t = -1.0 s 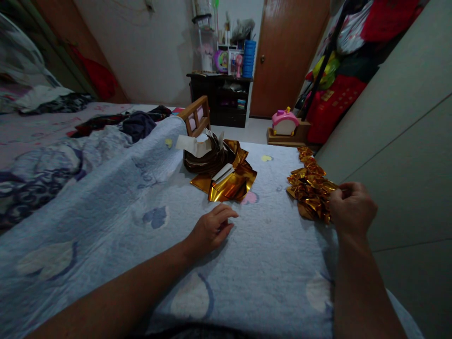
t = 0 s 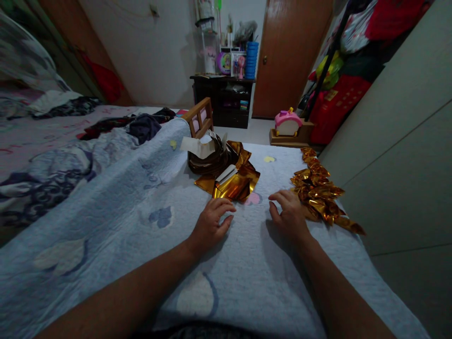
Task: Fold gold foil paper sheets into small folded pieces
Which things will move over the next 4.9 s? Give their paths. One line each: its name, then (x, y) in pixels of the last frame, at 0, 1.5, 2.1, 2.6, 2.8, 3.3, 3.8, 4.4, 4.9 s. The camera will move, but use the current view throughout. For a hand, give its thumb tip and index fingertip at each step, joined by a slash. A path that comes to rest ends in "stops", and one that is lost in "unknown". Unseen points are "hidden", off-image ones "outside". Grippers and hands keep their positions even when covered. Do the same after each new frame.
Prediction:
gold foil sheet with white back: (230, 190) (232, 185) (234, 186) (233, 184) (236, 183) (248, 194) (249, 209) (246, 225) (247, 231)
left hand: (230, 215)/(236, 212) (236, 201)/(240, 194) (232, 196)/(233, 197) (232, 193)/(228, 196) (231, 192)/(228, 197) (243, 195)/(238, 198) (240, 197)/(239, 199) (235, 208)/(234, 198) (235, 217)/(240, 213)
right hand: (272, 203)/(268, 202) (258, 212)/(255, 212) (259, 213)/(255, 211) (259, 214)/(255, 212) (259, 214)/(256, 211) (257, 216)/(265, 186) (265, 217)/(255, 200) (258, 225)/(254, 224) (260, 238)/(248, 228)

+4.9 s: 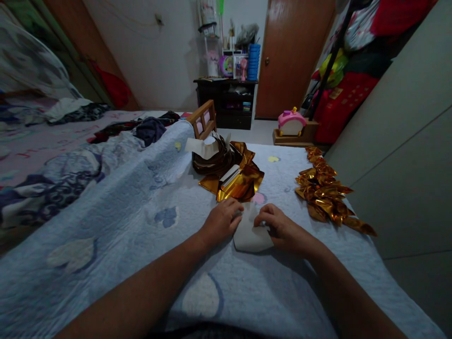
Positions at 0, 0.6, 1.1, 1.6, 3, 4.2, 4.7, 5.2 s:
left hand: (240, 217)/(244, 213) (242, 219)/(246, 216) (245, 216)/(249, 223) (244, 226)/(243, 226) (240, 223)/(239, 222) (247, 212)/(248, 214) stops
right hand: (265, 238)/(253, 228) (261, 247)/(252, 245) (256, 231)/(255, 239) (253, 223)/(253, 224) (259, 220)/(256, 208) (257, 215)/(261, 220) stops

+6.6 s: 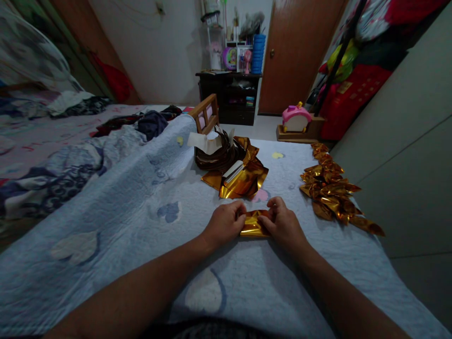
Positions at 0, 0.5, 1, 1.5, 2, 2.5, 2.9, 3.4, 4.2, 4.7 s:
left hand: (243, 217)/(246, 219) (243, 216)/(245, 216) (246, 218)/(250, 225) (250, 226)/(254, 224) (256, 234)/(253, 225) (253, 238)/(251, 224) (249, 240)/(245, 223) (244, 229)/(244, 224) (247, 241)/(243, 223) (246, 242)/(243, 223)
right hand: (261, 217)/(266, 209) (262, 216)/(263, 208) (262, 216)/(259, 218) (258, 219)/(254, 221) (253, 222)/(253, 221) (251, 226)/(253, 221) (250, 229)/(254, 222) (251, 229)/(254, 223) (249, 231)/(255, 221) (266, 235)/(264, 211)

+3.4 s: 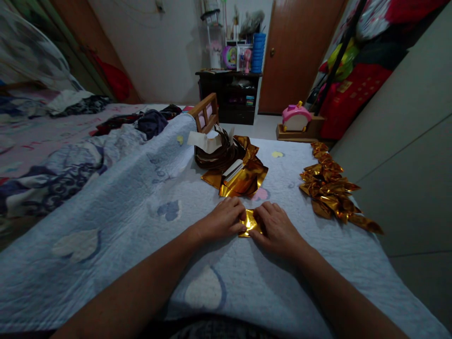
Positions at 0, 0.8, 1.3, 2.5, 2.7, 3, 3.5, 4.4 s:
gold foil sheet with white back: (249, 223) (249, 222) (254, 223) (253, 216) (252, 213) (253, 217) stops
left hand: (244, 227)/(244, 222) (247, 239)/(243, 221) (246, 240)/(243, 222) (248, 224)/(251, 226) (249, 221)/(252, 222) (247, 226)/(248, 227) (245, 223)/(247, 225) (244, 220)/(243, 223)
right hand: (251, 227)/(253, 221) (249, 229)/(254, 220) (266, 233)/(264, 210) (259, 225)/(251, 227) (258, 223)/(250, 223) (257, 224)/(252, 226) (260, 220)/(257, 223) (261, 220)/(260, 223)

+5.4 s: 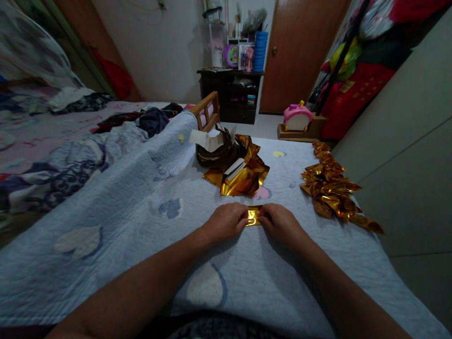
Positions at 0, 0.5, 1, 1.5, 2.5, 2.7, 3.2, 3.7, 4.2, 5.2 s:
gold foil sheet with white back: (253, 216) (254, 216) (255, 215) (251, 214) (255, 216) (256, 215) (255, 213) (256, 214) (257, 217) (256, 206)
left hand: (245, 220)/(244, 222) (245, 219)/(246, 220) (254, 224)/(257, 224) (247, 235)/(250, 234) (245, 229)/(246, 231) (247, 227)/(247, 229) (250, 219)/(249, 221) (255, 216)/(253, 220) (256, 215)/(254, 220) (249, 200)/(246, 200)
right hand: (262, 217)/(262, 221) (263, 218)/(262, 221) (259, 217)/(258, 222) (254, 218)/(258, 219) (274, 217)/(273, 209) (273, 217)/(274, 218) (261, 220)/(260, 223) (261, 216)/(257, 219) (264, 213)/(259, 217) (273, 209)/(266, 201)

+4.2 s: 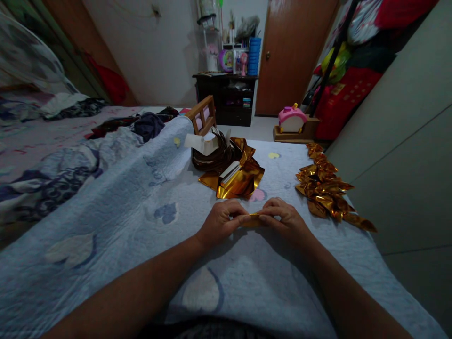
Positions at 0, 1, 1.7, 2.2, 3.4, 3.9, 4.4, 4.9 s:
gold foil sheet with white back: (252, 218) (251, 208) (256, 210) (253, 217) (257, 205) (252, 227) (245, 234) (249, 209)
left hand: (251, 217)/(249, 222) (244, 202)/(241, 202) (245, 205)/(250, 209) (243, 214)/(250, 208) (254, 232)/(259, 217) (251, 216)/(259, 211) (255, 215)/(248, 218) (243, 200)/(240, 205)
right hand: (259, 215)/(255, 219) (268, 210)/(261, 202) (265, 210)/(267, 210) (265, 214)/(264, 213) (267, 210)/(264, 200) (261, 217)/(257, 195) (256, 228)/(249, 199) (263, 206)/(260, 199)

